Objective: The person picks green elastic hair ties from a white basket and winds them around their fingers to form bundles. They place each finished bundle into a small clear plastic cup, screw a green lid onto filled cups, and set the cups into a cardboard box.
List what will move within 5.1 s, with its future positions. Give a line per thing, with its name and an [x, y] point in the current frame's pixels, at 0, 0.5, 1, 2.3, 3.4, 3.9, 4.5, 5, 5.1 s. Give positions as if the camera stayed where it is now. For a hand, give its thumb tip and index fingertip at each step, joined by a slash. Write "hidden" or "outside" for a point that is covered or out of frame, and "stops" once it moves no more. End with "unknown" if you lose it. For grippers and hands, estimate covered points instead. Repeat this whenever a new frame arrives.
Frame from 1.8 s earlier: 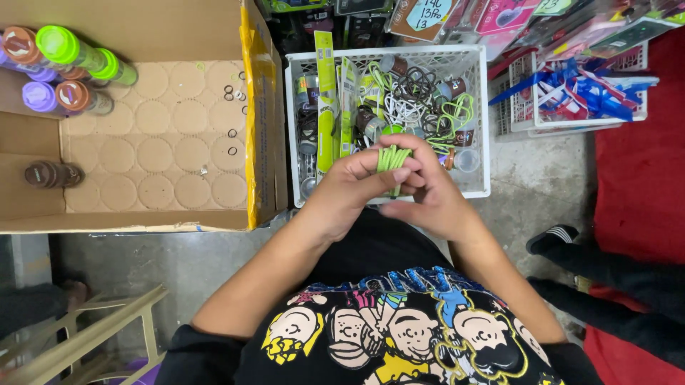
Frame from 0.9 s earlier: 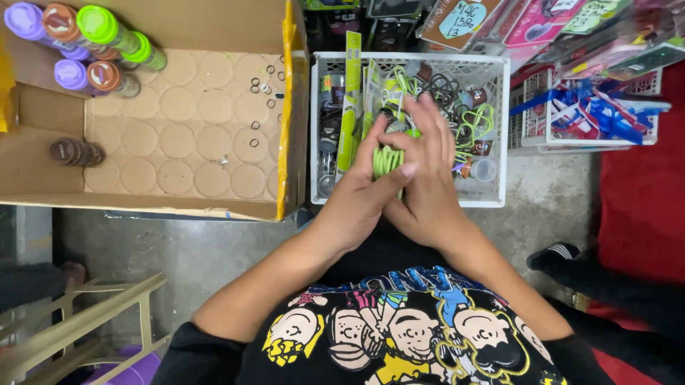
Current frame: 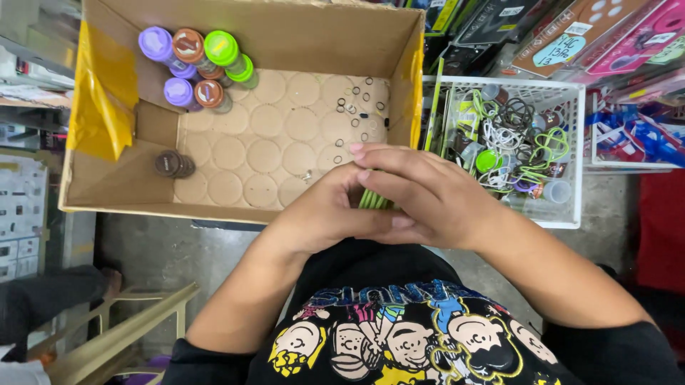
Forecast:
green cord bundle: [374, 199] [317, 156] [301, 172] [248, 145] [505, 196] [518, 202] [512, 198] [516, 197] [518, 196]
left hand: [396, 224]/[407, 203] [338, 177]/[337, 161] [327, 178]/[315, 160] [277, 133]/[265, 116] [529, 199]/[525, 195] [531, 209]/[526, 191] [492, 191]/[492, 187] [511, 212]/[528, 166] [514, 212]/[527, 174]
right hand: [373, 233]/[362, 176] [338, 212]/[283, 110] [346, 81]/[345, 84] [291, 123]/[286, 113] [543, 212]/[523, 200] [529, 212]/[528, 188] [514, 216]/[515, 185] [515, 203]/[510, 184] [518, 201]/[515, 182]

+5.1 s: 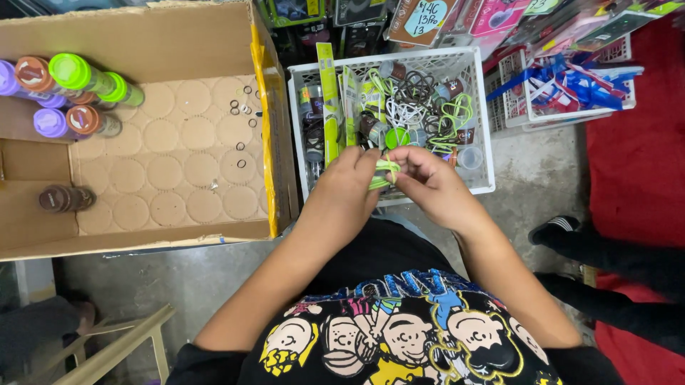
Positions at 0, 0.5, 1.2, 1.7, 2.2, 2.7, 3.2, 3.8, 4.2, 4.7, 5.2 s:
green cord bundle: [383, 174] [394, 169] [369, 178] [315, 170] [474, 140] [542, 136] [514, 134] [446, 152] [440, 140] [423, 132] [416, 109]
small clear plastic cup: hidden hidden hidden hidden hidden hidden hidden [304, 101] [308, 99] [309, 75] [368, 117]
left hand: [378, 192]/[378, 152] [388, 189]/[386, 145] [378, 197]/[354, 144] [317, 206]/[272, 132] [357, 183]/[361, 156] [347, 115]/[354, 102] [305, 141]/[291, 122] [311, 103]/[301, 104] [301, 94]/[304, 93] [339, 96]/[323, 87] [379, 125]/[361, 100]
right hand: [390, 179]/[384, 160] [392, 180]/[384, 157] [379, 204]/[368, 148] [318, 190]/[309, 146] [466, 150]/[492, 126] [529, 150]/[556, 123] [509, 147]/[523, 119] [445, 168]/[446, 135] [438, 154]/[438, 124] [422, 145]/[423, 116] [416, 115]/[422, 84]

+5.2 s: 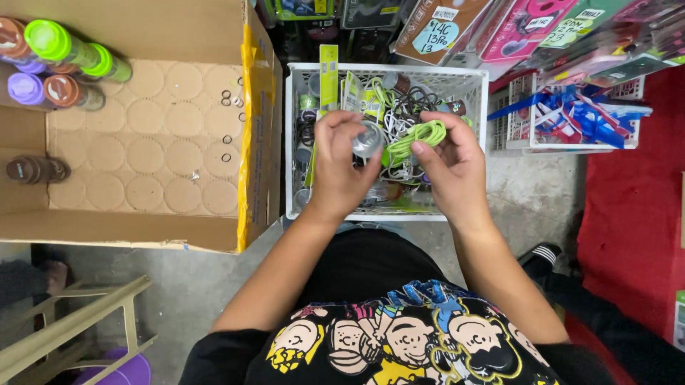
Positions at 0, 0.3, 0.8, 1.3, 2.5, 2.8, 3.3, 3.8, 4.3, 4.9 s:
green cord bundle: [415, 141] [383, 158] [359, 162] [355, 162] [384, 203] [379, 200] [360, 203] [324, 210] hidden hidden
small clear plastic cup: [366, 141] [375, 157] [357, 161] [356, 163] [383, 194] [380, 191] [362, 194] [325, 200] [222, 174] [43, 104]
green plastic lid: [390, 161] [388, 162] [384, 164] hidden [384, 165] [384, 163] [368, 164] [327, 165] [217, 162] [34, 87]
left hand: [377, 149]/[361, 125] [381, 170]/[370, 126] [367, 173]/[364, 145] [369, 174]/[353, 133] [394, 192]/[354, 104] [394, 188]/[361, 101] [372, 189]/[350, 112] [322, 186]/[326, 154] [236, 195]/[212, 165] [30, 121]/outside
right hand: [414, 147]/[424, 117] [375, 173]/[379, 142] [378, 161]/[378, 151] [408, 155]/[401, 146] [368, 233]/[379, 153] [358, 216]/[379, 158] [338, 212]/[358, 152] [303, 234]/[336, 148] [233, 247]/[230, 144] [71, 66]/[75, 65]

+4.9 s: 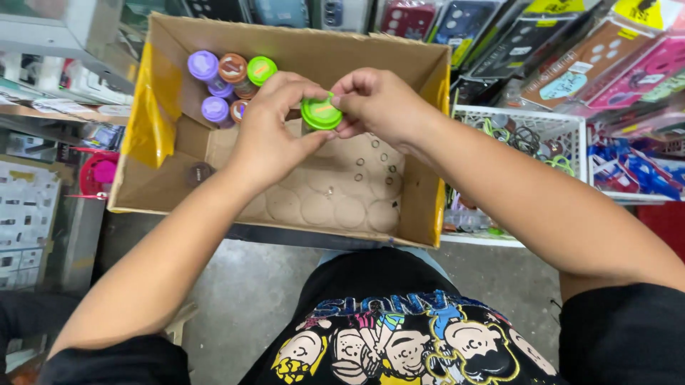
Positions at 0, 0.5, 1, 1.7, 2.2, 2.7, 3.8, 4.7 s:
small clear plastic cup: [317, 125] [283, 120] [280, 122] [274, 126] stops
green plastic lid: [321, 111] [282, 113] [278, 116] [271, 120] stops
left hand: [328, 136]/[324, 96] [271, 157]/[275, 115] [278, 156]/[270, 127] [275, 150]/[269, 113] [361, 203]/[376, 149] [528, 245]/[547, 205] [511, 209]/[508, 190] [524, 203]/[520, 153]
right hand: [335, 98]/[331, 98] [293, 110]/[294, 109] [291, 118]/[294, 115] [292, 111]/[292, 106] [493, 100]/[474, 92] [500, 195]/[492, 195] [493, 186]/[495, 186] [596, 198]/[610, 192]

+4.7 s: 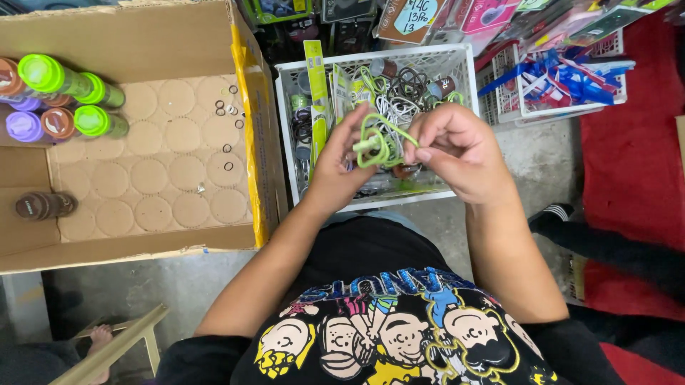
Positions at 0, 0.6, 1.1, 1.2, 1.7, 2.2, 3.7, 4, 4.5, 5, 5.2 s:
loose green cord: [377, 141] [372, 132] [376, 151] [373, 150] [368, 172] [374, 160] [327, 126] [342, 124] [400, 185] [376, 182] [373, 176]
left hand: [378, 164]/[361, 106] [361, 152]/[371, 134] [377, 172]/[371, 150] [373, 172]/[370, 148] [381, 182]/[378, 177] [374, 177]/[388, 163] [338, 151]/[322, 102] [360, 159]/[355, 105] [399, 201]/[403, 207] [358, 168]/[387, 177] [355, 171]/[377, 179]
right hand: [418, 153]/[428, 143] [417, 126]/[409, 111] [402, 142]/[397, 115] [399, 151]/[397, 116] [390, 162]/[389, 154] [394, 134]/[388, 126] [382, 175]/[375, 158] [394, 185]/[389, 172] [399, 135]/[397, 131] [371, 182]/[361, 161] [381, 159]/[374, 155]

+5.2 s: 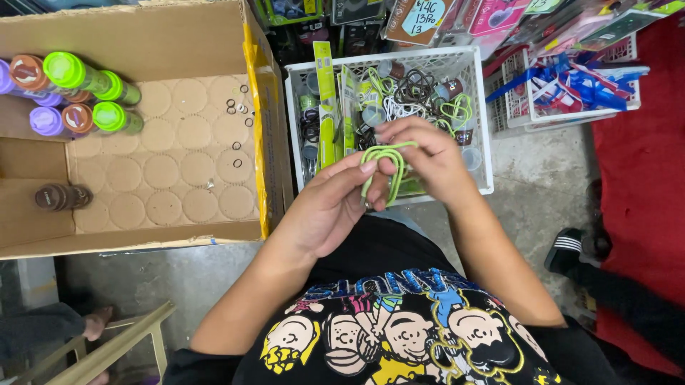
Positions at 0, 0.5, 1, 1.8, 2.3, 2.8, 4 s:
loose green cord: [384, 170] [372, 151] [289, 126] [419, 177] [412, 191] [381, 157] [398, 170]
left hand: [367, 163]/[388, 171] [370, 164]/[389, 167] [313, 143]/[288, 104] [415, 203]/[420, 180] [415, 204]/[427, 207] [374, 163]/[396, 150] [406, 202]/[412, 161]
right hand: [392, 154]/[385, 151] [417, 121]/[412, 118] [385, 171]/[381, 161] [452, 163]/[443, 142] [424, 133]/[418, 117] [400, 204]/[384, 183] [414, 191]/[411, 187]

